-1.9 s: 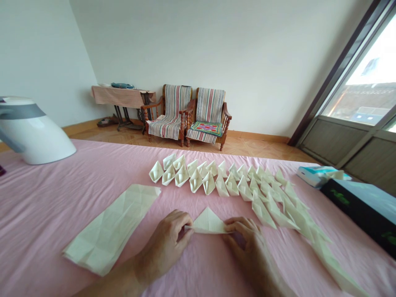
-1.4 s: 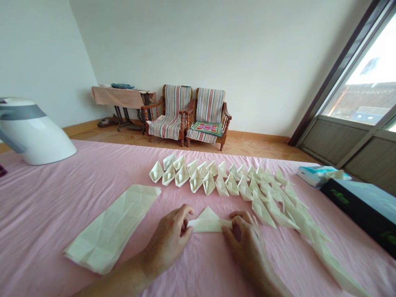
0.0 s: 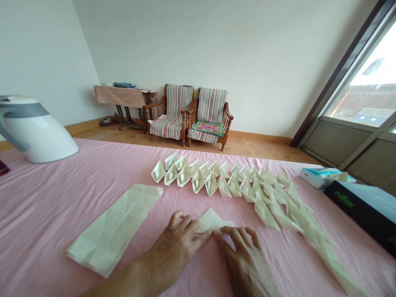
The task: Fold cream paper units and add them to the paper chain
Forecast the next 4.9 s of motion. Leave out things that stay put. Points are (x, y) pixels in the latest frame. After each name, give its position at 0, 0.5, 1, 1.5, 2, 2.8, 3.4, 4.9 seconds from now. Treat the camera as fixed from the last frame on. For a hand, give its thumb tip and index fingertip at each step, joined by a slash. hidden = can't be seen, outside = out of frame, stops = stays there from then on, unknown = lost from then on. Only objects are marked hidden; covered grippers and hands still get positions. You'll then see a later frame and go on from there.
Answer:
folded cream paper: (211, 220) (211, 222) (212, 223) (212, 223) (214, 238) stops
left hand: (200, 244)/(217, 231) (198, 240)/(206, 235) (194, 233)/(196, 241) (195, 225)/(199, 233) (193, 218)/(197, 218) (209, 249)/(217, 243) (206, 246)/(220, 241) (201, 248)/(216, 240)
right hand: (233, 249)/(212, 232) (234, 248)/(220, 235) (235, 247)/(225, 231) (231, 237)/(226, 230) (234, 231)/(232, 227) (237, 238)/(230, 229) (235, 233)/(230, 235) (237, 250)/(222, 243)

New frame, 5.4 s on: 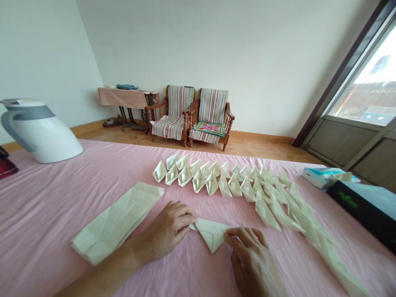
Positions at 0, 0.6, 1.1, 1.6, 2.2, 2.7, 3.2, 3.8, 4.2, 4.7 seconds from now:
left hand: (189, 227)/(200, 227) (195, 222)/(198, 226) (193, 220)/(195, 222) (194, 233)/(203, 232) (199, 253)/(206, 223) (200, 253)/(206, 224) (201, 254)/(207, 219) (201, 254)/(207, 228) (199, 246)/(206, 225) (197, 227)/(204, 216)
right hand: (240, 249)/(223, 240) (240, 247)/(223, 243) (239, 247)/(226, 248) (239, 248)/(224, 245) (232, 250)/(221, 233) (225, 248)/(226, 223) (229, 248)/(226, 232) (227, 250)/(221, 236) (232, 243)/(226, 231) (231, 234)/(225, 225)

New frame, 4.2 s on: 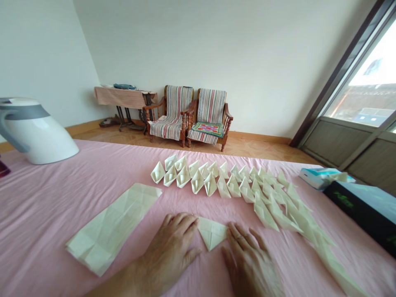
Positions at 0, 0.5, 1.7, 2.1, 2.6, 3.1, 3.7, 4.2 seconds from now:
left hand: (198, 248)/(205, 226) (196, 229)/(204, 218) (197, 219)/(201, 220) (204, 228)/(208, 211) (216, 240)/(212, 215) (214, 239)/(211, 212) (212, 238)/(212, 212) (210, 239)/(213, 212)
right hand: (231, 245)/(225, 232) (230, 236)/(224, 227) (215, 256)/(211, 255) (213, 251)/(210, 251) (209, 251)/(210, 248) (211, 248)/(212, 244) (212, 250)/(213, 246) (218, 247)/(215, 241)

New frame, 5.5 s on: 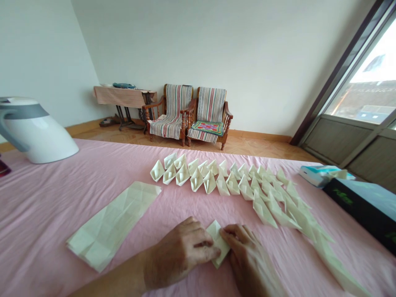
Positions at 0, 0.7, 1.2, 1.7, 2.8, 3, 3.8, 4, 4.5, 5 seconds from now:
left hand: (214, 258)/(220, 258) (214, 257)/(214, 257) (212, 257)/(209, 262) (207, 270)/(221, 261) (204, 262)/(221, 255) (206, 255)/(213, 247) (204, 236)/(205, 240) (204, 234)/(201, 239) (203, 231)/(201, 237) (205, 239)/(200, 241)
right hand: (234, 249)/(218, 242) (233, 256)/(221, 260) (227, 257)/(218, 263) (235, 254)/(220, 258) (239, 261)/(221, 235) (235, 264)/(218, 237) (228, 240)/(225, 245) (227, 235)/(228, 244) stops

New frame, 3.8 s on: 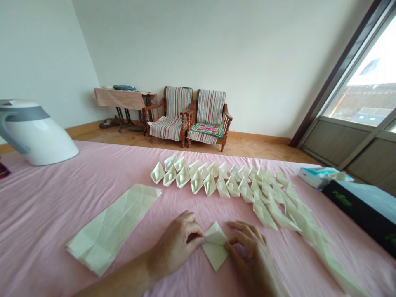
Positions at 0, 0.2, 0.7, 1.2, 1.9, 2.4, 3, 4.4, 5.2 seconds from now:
left hand: (205, 239)/(206, 243) (205, 237)/(202, 241) (204, 234)/(202, 240) (206, 242)/(201, 243) (204, 237)/(201, 241) (205, 238)/(207, 237) (213, 237)/(218, 243) (210, 239)/(220, 232) (205, 231)/(218, 233)
right hand: (229, 242)/(226, 248) (228, 238)/(229, 247) (227, 236)/(229, 246) (225, 237)/(228, 246) (226, 235)/(228, 244) (225, 235)/(228, 243) (236, 236)/(231, 234) (229, 257)/(211, 238) (218, 255)/(202, 242)

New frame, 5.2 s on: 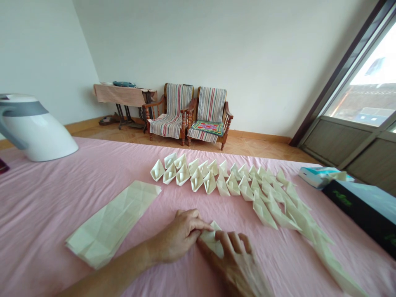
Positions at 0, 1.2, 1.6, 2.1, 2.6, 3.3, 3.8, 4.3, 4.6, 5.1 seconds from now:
folded cream paper: (213, 241) (216, 245) (216, 244) (215, 244) (217, 242) (212, 233) (222, 243) (213, 244) (214, 239) (215, 239)
left hand: (205, 229)/(217, 231) (204, 245)/(211, 245) (204, 247)/(207, 249) (205, 246)/(200, 253) (207, 244)/(199, 243) (204, 240)/(211, 250) (205, 238)/(208, 247) (208, 247)/(206, 256) (203, 246)/(201, 253) (202, 243)/(201, 247)
right hand: (217, 253)/(201, 240) (243, 260)/(228, 247) (241, 253)/(225, 242) (239, 256)/(222, 236) (240, 256)/(225, 236) (228, 252)/(219, 239) (236, 242)/(226, 239) (224, 256)/(217, 260) (227, 249)/(221, 255) (229, 248)/(227, 251)

